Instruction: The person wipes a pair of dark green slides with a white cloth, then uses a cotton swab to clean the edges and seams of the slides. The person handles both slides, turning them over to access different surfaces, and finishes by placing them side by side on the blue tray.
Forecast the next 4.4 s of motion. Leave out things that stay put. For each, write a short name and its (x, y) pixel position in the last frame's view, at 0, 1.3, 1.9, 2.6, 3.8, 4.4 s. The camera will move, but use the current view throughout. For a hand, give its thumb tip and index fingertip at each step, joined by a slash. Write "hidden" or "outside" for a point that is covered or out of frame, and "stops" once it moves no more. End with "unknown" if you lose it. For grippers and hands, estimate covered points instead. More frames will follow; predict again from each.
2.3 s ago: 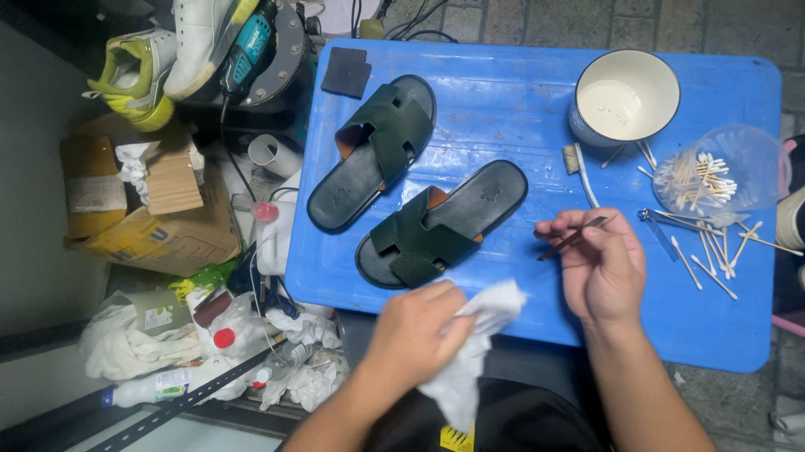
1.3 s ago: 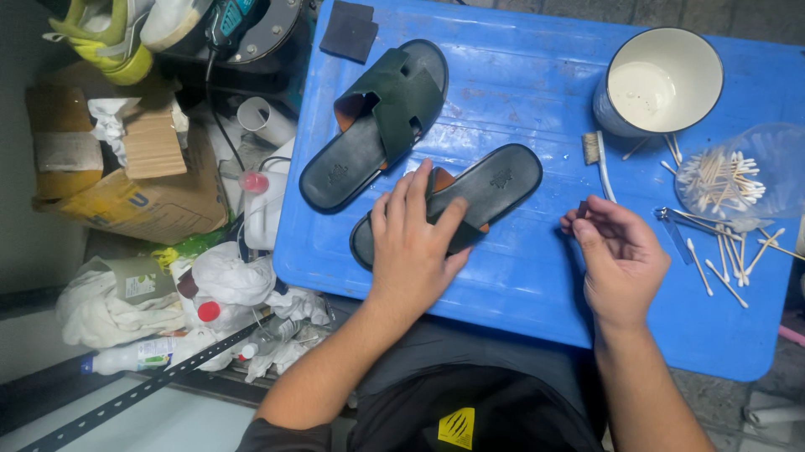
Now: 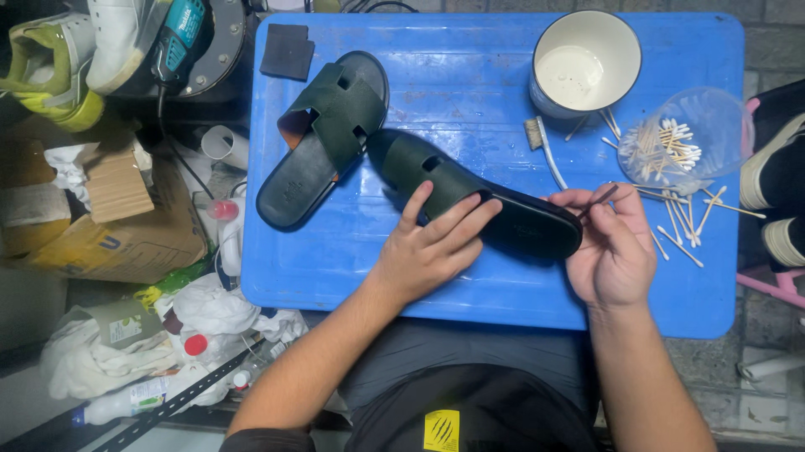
dark green slide sandal: (472, 198) (446, 108) stops
small thin dark strip tool: (594, 205) (511, 152) (478, 199) (475, 203) (472, 215) (472, 216)
left hand: (474, 239)/(464, 246) (453, 196)/(475, 146) (460, 212)/(471, 134) (460, 209)/(471, 135) (446, 217)/(470, 134) (448, 218)/(468, 135)
right hand: (601, 208)/(600, 198) (513, 162)/(516, 152) (495, 209)/(492, 196) (496, 209)/(491, 201) (495, 218)/(488, 209) (498, 221)/(487, 212)

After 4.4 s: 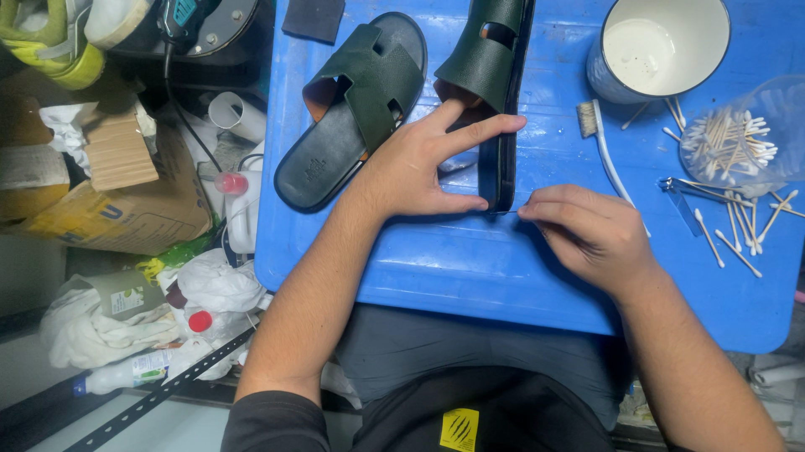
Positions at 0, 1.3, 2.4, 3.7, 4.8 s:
dark green slide sandal: (493, 83) (548, 86) (527, 65) (535, 72) (518, 93)
small thin dark strip tool: (508, 212) (577, 189) (536, 167) (531, 170) (545, 182)
left hand: (480, 212)/(519, 121) (538, 149)/(580, 108) (515, 134)/(527, 91) (505, 169)/(515, 131) (506, 227)/(487, 181)
right hand: (536, 220)/(527, 210) (583, 193)/(577, 178) (539, 184)/(552, 174) (536, 188)/(550, 177) (569, 181)/(555, 176)

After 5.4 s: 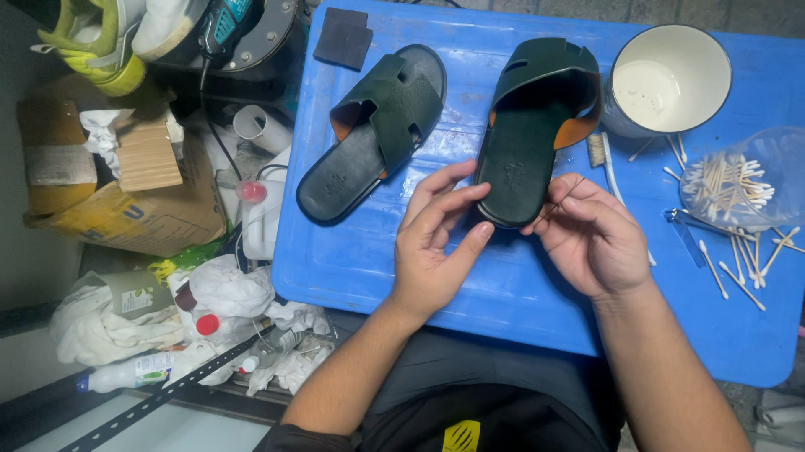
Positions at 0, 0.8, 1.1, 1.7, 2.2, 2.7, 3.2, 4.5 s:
dark green slide sandal: (533, 131) (535, 136) (536, 137) (534, 116) (521, 114) stops
small thin dark strip tool: (557, 205) (564, 201) (568, 201) (582, 217) (551, 227) (553, 224) (556, 224) (555, 230)
left hand: (488, 230)/(485, 188) (502, 236)/(496, 194) (515, 258)/(508, 204) (513, 207)/(520, 204) (528, 230)/(546, 195) (534, 232)/(542, 189) (532, 234)/(546, 192) (532, 232)/(551, 194)
right hand: (574, 198)/(556, 197) (578, 198)/(562, 198) (580, 201)/(564, 209) (598, 224)/(593, 218) (561, 243)/(561, 224) (561, 238)/(563, 217) (565, 234)/(565, 220) (567, 241)/(570, 228)

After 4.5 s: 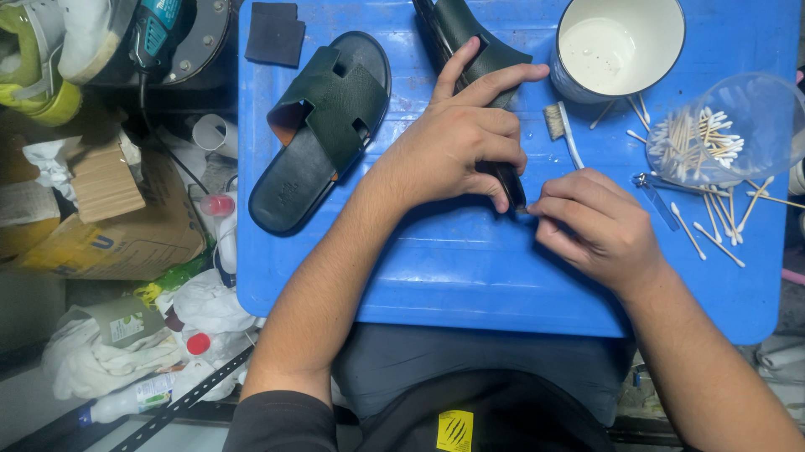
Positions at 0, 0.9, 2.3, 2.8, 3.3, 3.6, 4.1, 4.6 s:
small thin dark strip tool: (525, 211) (526, 204) (530, 207) (525, 207) (533, 200) (525, 201) (520, 187) (522, 188)
right hand: (539, 220)/(539, 207) (539, 212)/(543, 201) (546, 214)/(543, 203) (536, 222)/(526, 199) (547, 203)/(548, 193) (538, 208)/(539, 196) (542, 193)/(536, 182) (553, 190)/(540, 182)

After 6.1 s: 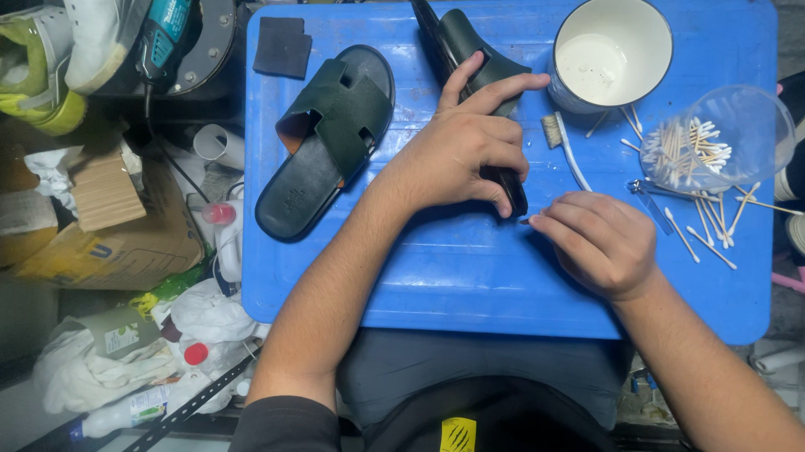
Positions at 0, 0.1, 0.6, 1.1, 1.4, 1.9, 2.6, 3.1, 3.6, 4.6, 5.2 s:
dark green slide sandal: (474, 107) (476, 106) (477, 105) (478, 104) (478, 105) (478, 118) (481, 135) (419, 194) (387, 242) (379, 249) (379, 244)
small thin dark strip tool: (525, 221) (526, 216) (531, 212) (531, 214) (531, 214) hidden hidden hidden (527, 228) hidden (489, 230)
left hand: (505, 222)/(517, 180) (504, 222)/(516, 182) (505, 220)/(517, 182) (505, 221)/(516, 181) (504, 221)/(515, 180) (521, 165)/(523, 172) (553, 190)/(551, 210) (540, 228)/(536, 233) (487, 240)/(481, 236) (469, 272)/(473, 204) (471, 274)/(470, 215)
right hand: (539, 217)/(537, 215) (545, 214)/(539, 209) (543, 214)/(544, 205) (545, 216)/(540, 208) (545, 218)/(542, 210) (550, 221)/(572, 199) (585, 218)/(601, 203) (563, 223)/(568, 208) (504, 225)/(506, 225) (521, 220)/(521, 210) (499, 224)/(499, 222)

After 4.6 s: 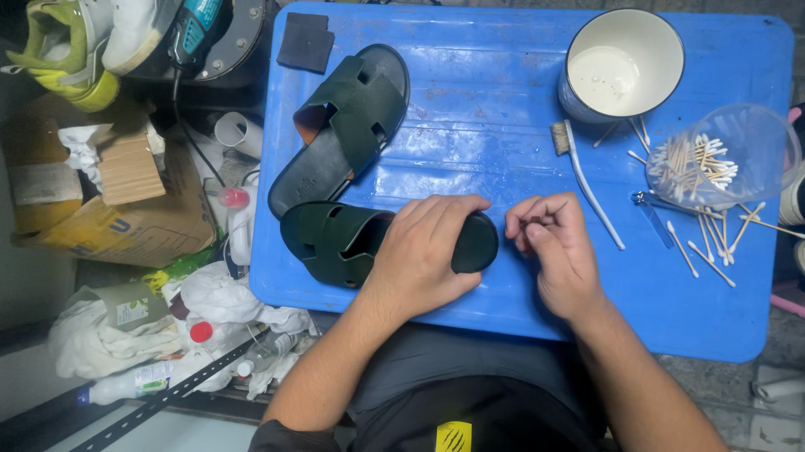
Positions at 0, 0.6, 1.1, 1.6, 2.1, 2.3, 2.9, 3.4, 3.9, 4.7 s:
small thin dark strip tool: hidden (497, 233) (496, 228) (502, 235) (504, 238) (505, 239) (507, 232) (509, 227) (514, 228) (532, 224)
left hand: (475, 272)/(483, 205) (476, 274)/(479, 216) (473, 276)/(475, 217) (476, 270)/(476, 213) (479, 269)/(480, 206) (480, 269)/(481, 209) (480, 267)/(481, 205) (479, 266)/(478, 206) (480, 248)/(464, 206) (534, 226)/(528, 211)
right hand: (530, 226)/(530, 216) (507, 228)/(507, 226) (511, 229)/(506, 226) (510, 232)/(510, 232) (512, 236)/(514, 234) (512, 236)/(514, 236) (517, 229)/(517, 227) (517, 226)/(519, 222) (518, 232)/(521, 224) (535, 232)/(549, 211)

